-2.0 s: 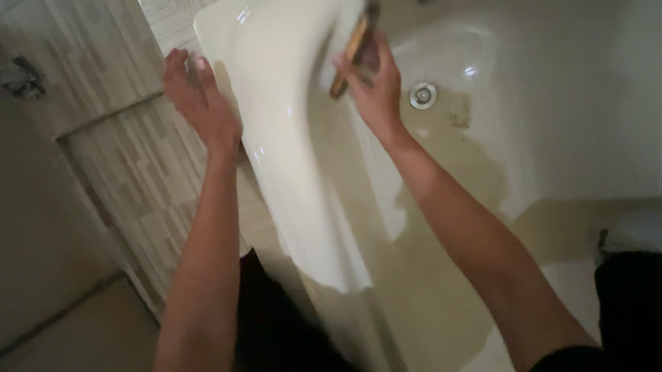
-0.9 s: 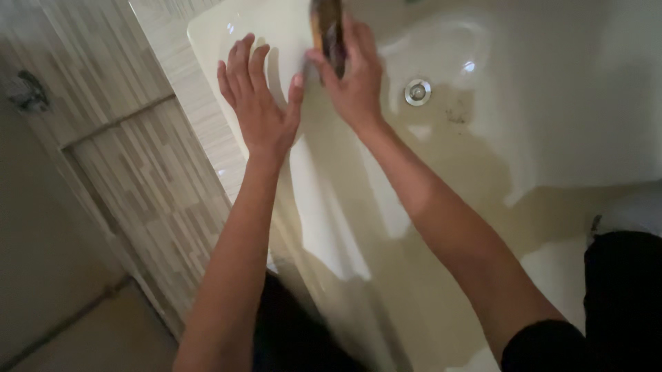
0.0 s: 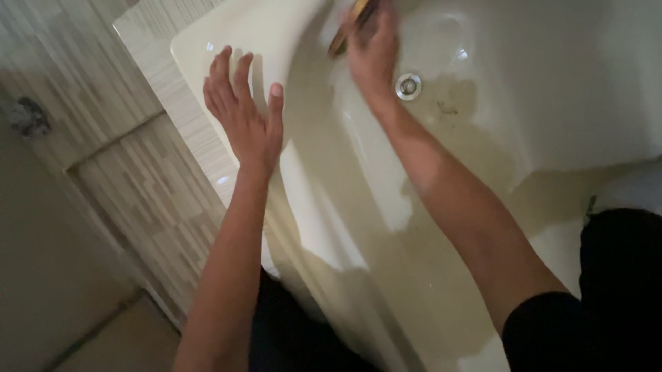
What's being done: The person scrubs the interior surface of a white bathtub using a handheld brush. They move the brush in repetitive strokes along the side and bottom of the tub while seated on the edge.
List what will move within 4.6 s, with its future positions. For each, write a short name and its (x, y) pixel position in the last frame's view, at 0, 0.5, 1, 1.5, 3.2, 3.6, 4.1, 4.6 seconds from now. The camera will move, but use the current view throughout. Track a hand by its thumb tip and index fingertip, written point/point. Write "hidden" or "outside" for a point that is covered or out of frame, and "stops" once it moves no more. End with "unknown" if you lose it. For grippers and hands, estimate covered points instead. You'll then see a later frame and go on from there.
wooden scrub brush with white bristles: (352, 23) (345, 56) (330, 62) (338, 52) outside (346, 54) (422, 10) (343, 55)
right hand: (346, 27)/(363, 13) (338, 58)/(342, 53) (322, 58)/(329, 57) (343, 46)/(336, 45) outside (335, 41)/(344, 54) outside (339, 54)/(341, 54)

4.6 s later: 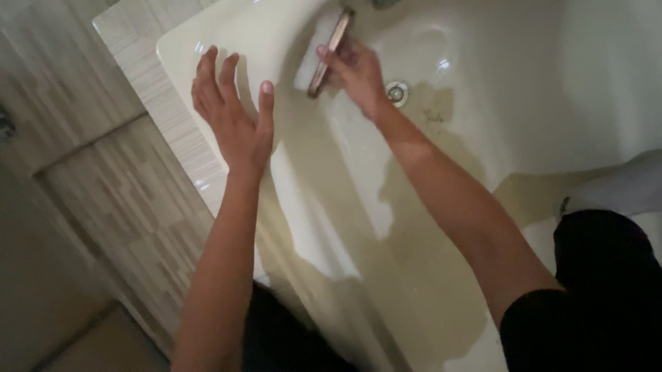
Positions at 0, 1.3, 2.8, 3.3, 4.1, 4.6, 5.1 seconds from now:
wooden scrub brush with white bristles: (326, 52) (329, 52) (323, 35) (339, 47) (323, 57) (316, 80) (317, 105)
right hand: (322, 51)/(324, 50) (322, 56)/(342, 42) (332, 35)/(325, 33) (338, 40)/(336, 46) (320, 59)/(327, 50) (313, 78)/(316, 76) (312, 99)/(315, 104)

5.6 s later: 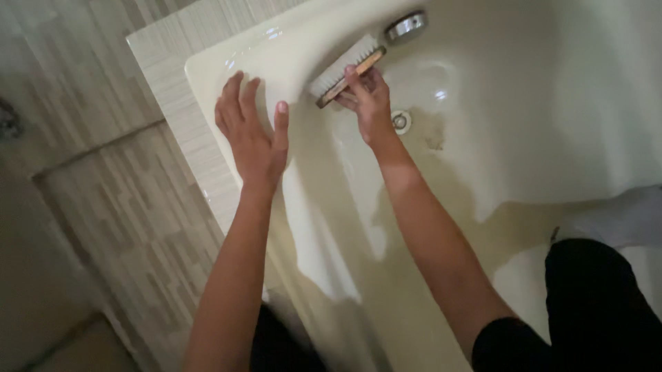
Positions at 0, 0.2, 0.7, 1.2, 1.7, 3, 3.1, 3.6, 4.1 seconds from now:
wooden scrub brush with white bristles: (348, 72) (350, 90) (334, 88) (328, 98) (315, 121) (328, 158) (349, 185) (323, 161) (314, 136)
right hand: (351, 69)/(349, 69) (350, 74)/(348, 78) (330, 92)/(332, 81) (327, 102)/(328, 104) (320, 121)/(319, 115) (327, 155)/(331, 148) (345, 175)/(350, 185) (326, 156)/(331, 147) (313, 138)/(319, 128)

